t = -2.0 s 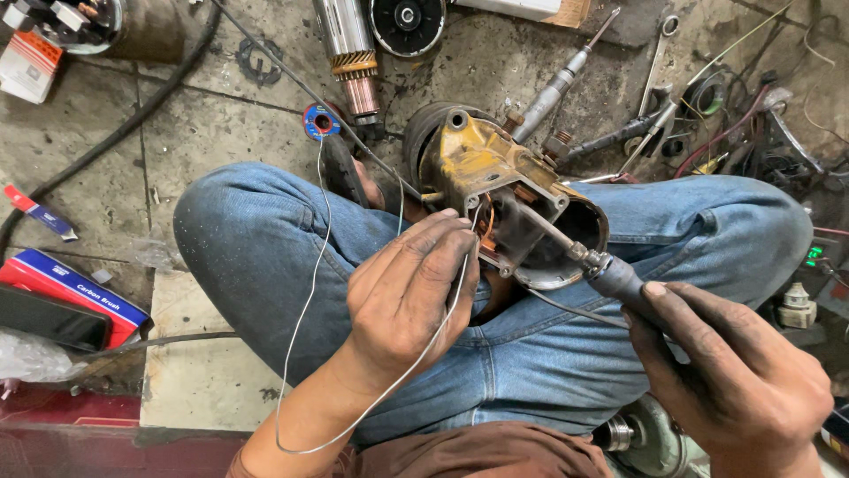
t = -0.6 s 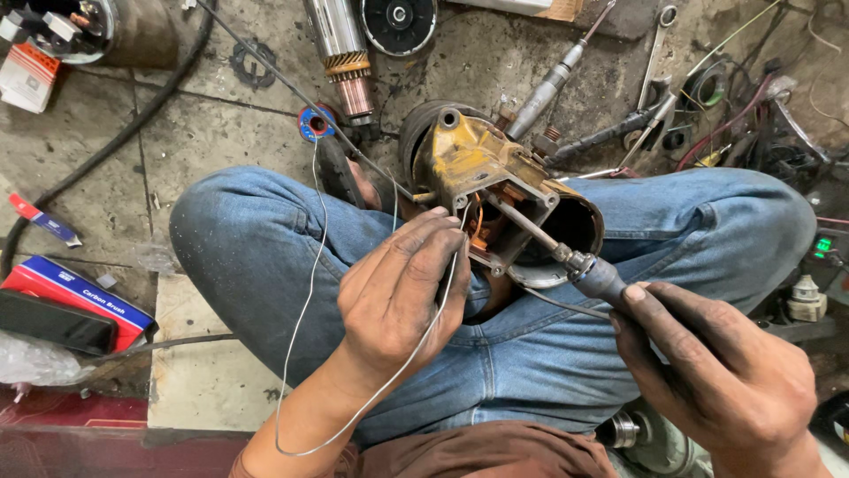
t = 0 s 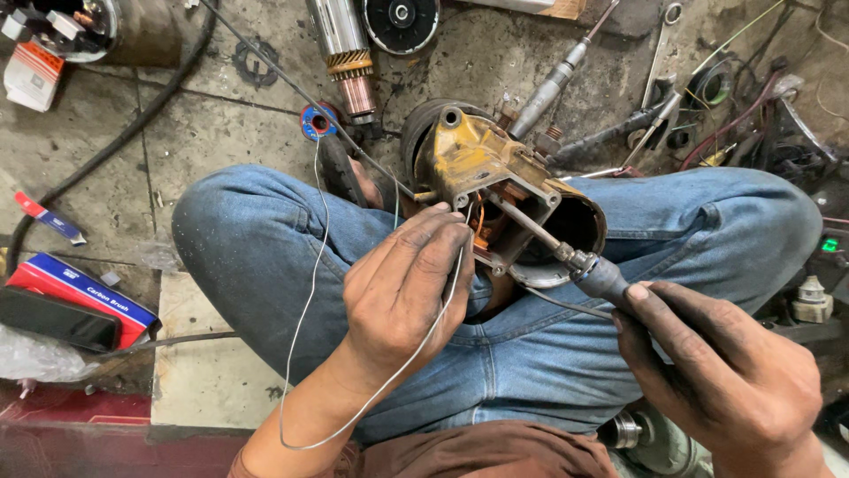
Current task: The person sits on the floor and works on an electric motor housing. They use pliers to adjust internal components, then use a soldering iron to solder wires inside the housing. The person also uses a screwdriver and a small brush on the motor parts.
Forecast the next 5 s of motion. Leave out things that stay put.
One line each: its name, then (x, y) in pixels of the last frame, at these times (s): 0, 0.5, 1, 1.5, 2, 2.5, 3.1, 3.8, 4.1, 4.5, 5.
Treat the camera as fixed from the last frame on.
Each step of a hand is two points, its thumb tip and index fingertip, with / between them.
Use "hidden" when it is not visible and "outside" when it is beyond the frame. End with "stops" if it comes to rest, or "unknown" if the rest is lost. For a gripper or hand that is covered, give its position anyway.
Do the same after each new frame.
length of solder wire: (395, 376) (393, 368) (392, 363) (382, 356) (386, 353) (372, 345) (373, 341) (369, 327) stops
left hand: (467, 236)/(457, 222) (464, 232)/(453, 215) (464, 231)/(456, 210) (463, 232)/(452, 212) (464, 227)/(456, 206) (461, 229)/(453, 205) (464, 228)/(459, 199) (471, 221)/(469, 197) stops

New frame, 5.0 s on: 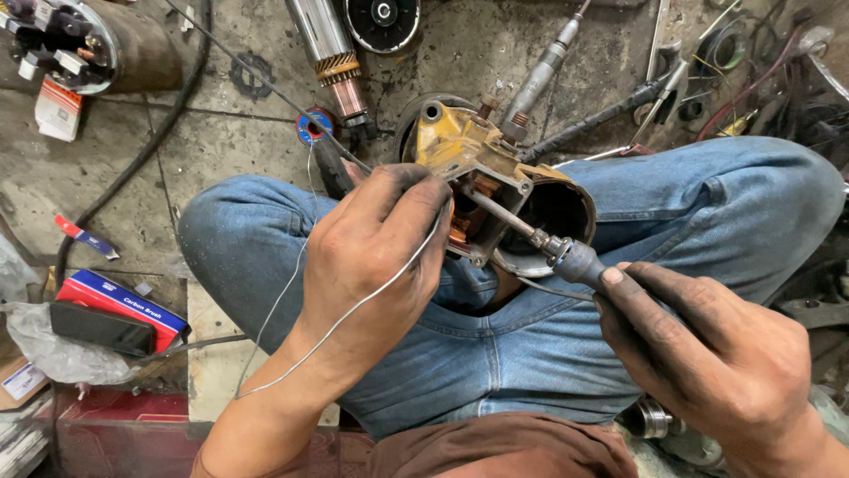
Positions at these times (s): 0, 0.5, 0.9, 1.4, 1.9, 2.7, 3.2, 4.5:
soldering iron with grey handle: (576, 262) (581, 260) (583, 259) (586, 257) (584, 259) (582, 260) (582, 260) (577, 242)
length of solder wire: (344, 317) (308, 333) (291, 335) (334, 339) (375, 358) (373, 349) (373, 347) (371, 294)
left hand: (445, 208)/(441, 185) (406, 239)/(378, 232) (399, 260)/(376, 250) (423, 246)/(398, 239) (442, 234)/(433, 219) (444, 226)/(432, 212) (444, 224)/(433, 208) (436, 205)/(431, 187)
right hand: (604, 304)/(618, 270) (609, 295)/(621, 266) (609, 290)/(622, 263) (616, 295)/(627, 260) (614, 302)/(626, 269) (612, 303)/(626, 268) (612, 304)/(625, 268) (608, 291)/(616, 253)

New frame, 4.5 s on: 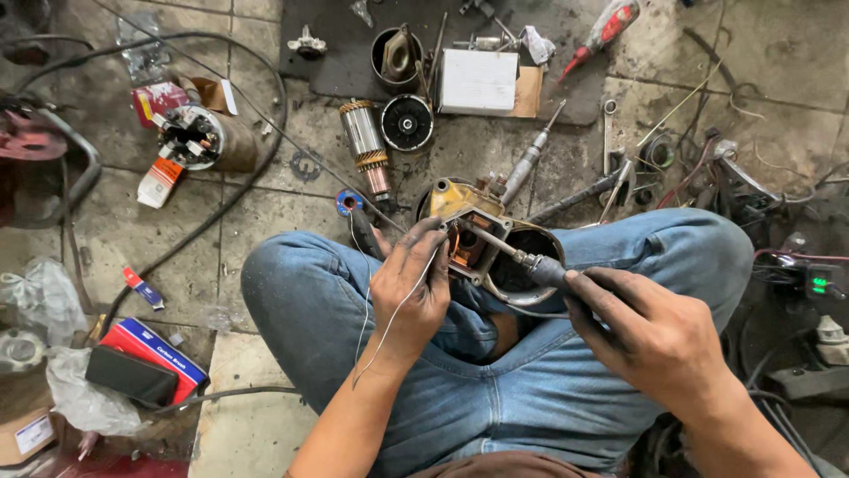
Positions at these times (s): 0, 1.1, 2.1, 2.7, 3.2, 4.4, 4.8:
soldering iron with grey handle: (548, 271) (544, 267) (570, 268) (597, 208) (601, 178) (563, 203) (561, 186)
length of solder wire: (394, 313) (392, 307) (296, 294) (342, 254) (358, 202) (378, 190) (392, 197)
yellow motor housing: (487, 244) (487, 244) (487, 244) (490, 227) (494, 172) (502, 169) (502, 169)
left hand: (444, 247)/(441, 233) (446, 234)/(442, 222) (383, 257)/(386, 251) (426, 245)/(393, 226) (426, 171)/(431, 161) (452, 131)/(445, 119) (458, 137)/(452, 121)
right hand: (576, 310)/(574, 275) (568, 304)/(568, 270) (588, 296)/(604, 270) (551, 230)/(558, 221) (545, 195)/(559, 200) (582, 242)/(597, 209) (581, 223)/(592, 190)

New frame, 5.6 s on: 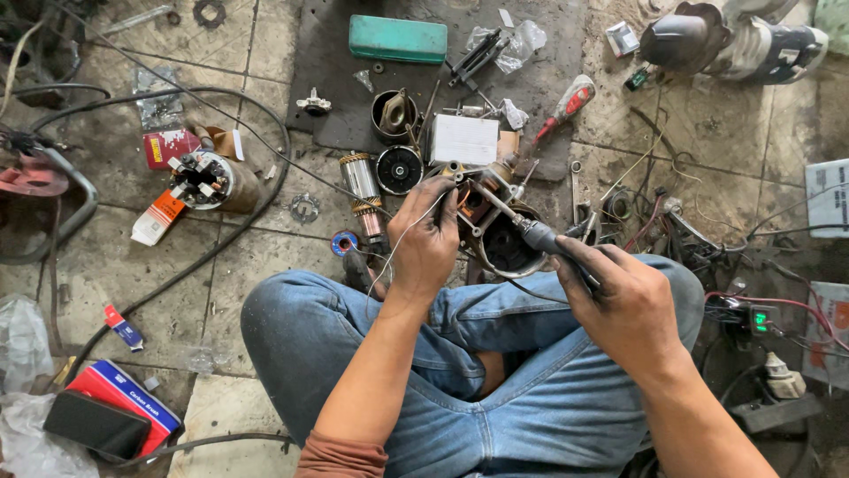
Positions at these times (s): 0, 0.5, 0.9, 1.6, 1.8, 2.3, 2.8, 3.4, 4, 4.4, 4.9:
length of solder wire: (397, 242) (401, 244) (408, 246) (394, 243) (390, 233) (399, 226) (401, 235) (405, 233) (304, 205) (301, 210) (308, 202)
left hand: (453, 193)/(449, 179) (454, 196)/(451, 181) (456, 197)/(451, 182) (447, 198)/(446, 186) (449, 197)/(450, 183) (459, 194)/(462, 181) (458, 198)/(463, 181) (461, 197)/(463, 180) (360, 184)/(362, 182) (366, 183)/(368, 183) (371, 176)/(374, 177)

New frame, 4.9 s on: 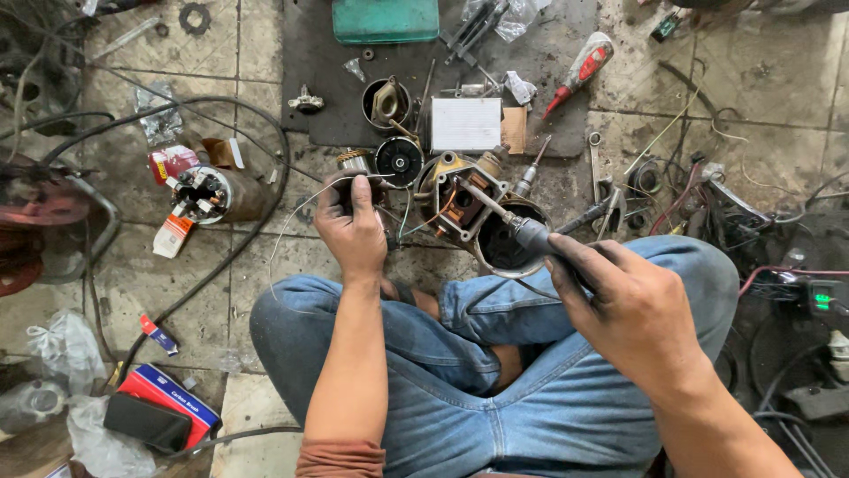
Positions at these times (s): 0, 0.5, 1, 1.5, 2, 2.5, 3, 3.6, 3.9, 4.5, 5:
soldering iron with grey handle: (531, 235) (531, 233) (533, 232) (532, 234) (533, 234) (534, 231) (532, 232) (532, 232) (534, 234) (531, 235) (557, 237)
length of solder wire: (297, 210) (299, 205) (296, 210) (367, 229) (388, 233) (383, 232) (394, 235) (393, 231) (391, 234) (393, 234) (357, 214)
left hand: (359, 177)/(364, 176) (363, 176)/(362, 172) (362, 180)/(362, 173) (420, 196)/(415, 183) (438, 192)/(435, 179) (435, 190)/(430, 179) (442, 193)/(438, 181) (441, 192)/(436, 179) (440, 194)/(436, 181) (442, 193)/(437, 181) (383, 195)/(382, 188)
right hand: (554, 271)/(555, 235) (554, 269)/(557, 235) (556, 269)/(559, 235) (553, 267)/(555, 236) (554, 266)/(557, 237) (556, 264)/(558, 234) (554, 266)/(556, 235) (553, 266)/(556, 234) (555, 269)/(558, 237) (552, 268)/(556, 237) (583, 269)/(599, 234)

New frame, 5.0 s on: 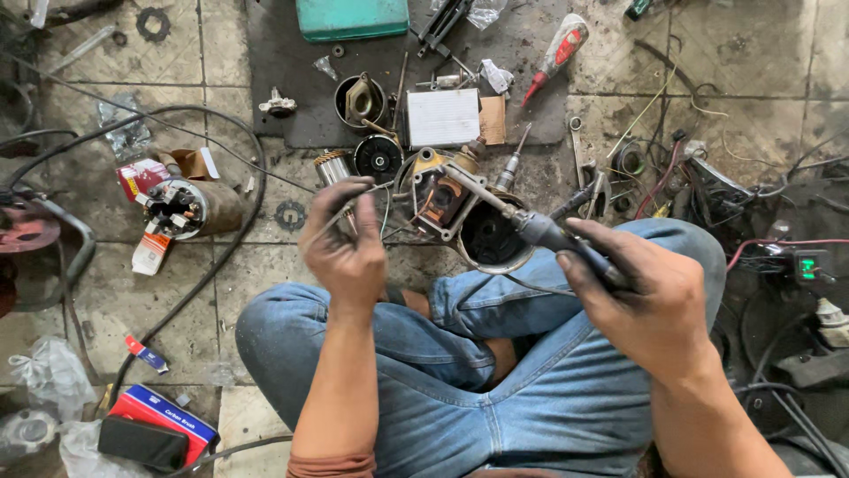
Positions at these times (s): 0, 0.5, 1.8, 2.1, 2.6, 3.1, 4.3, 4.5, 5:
soldering iron with grey handle: (539, 230) (607, 180) (576, 179) (578, 177) (587, 182) (629, 163) (178, 145) (204, 116) (233, 117)
length of solder wire: (332, 219) (158, 229) (238, 188) (244, 187) (245, 174) (261, 86) stops
left hand: (360, 196)/(358, 189) (242, 194)/(245, 192) (329, 164)/(327, 168) (328, 162)/(325, 167) (328, 156)/(326, 154) (335, 180)/(337, 168) (241, 193)/(233, 191) (234, 144)/(215, 148) (253, 137)/(237, 142)
right hand: (566, 260)/(580, 224) (606, 214)/(609, 193) (575, 207)/(578, 200) (575, 206)/(580, 197) (604, 206)/(592, 194) (638, 210)/(633, 180) (492, 290)/(479, 267) (568, 278)/(560, 256) (686, 260)/(684, 241)

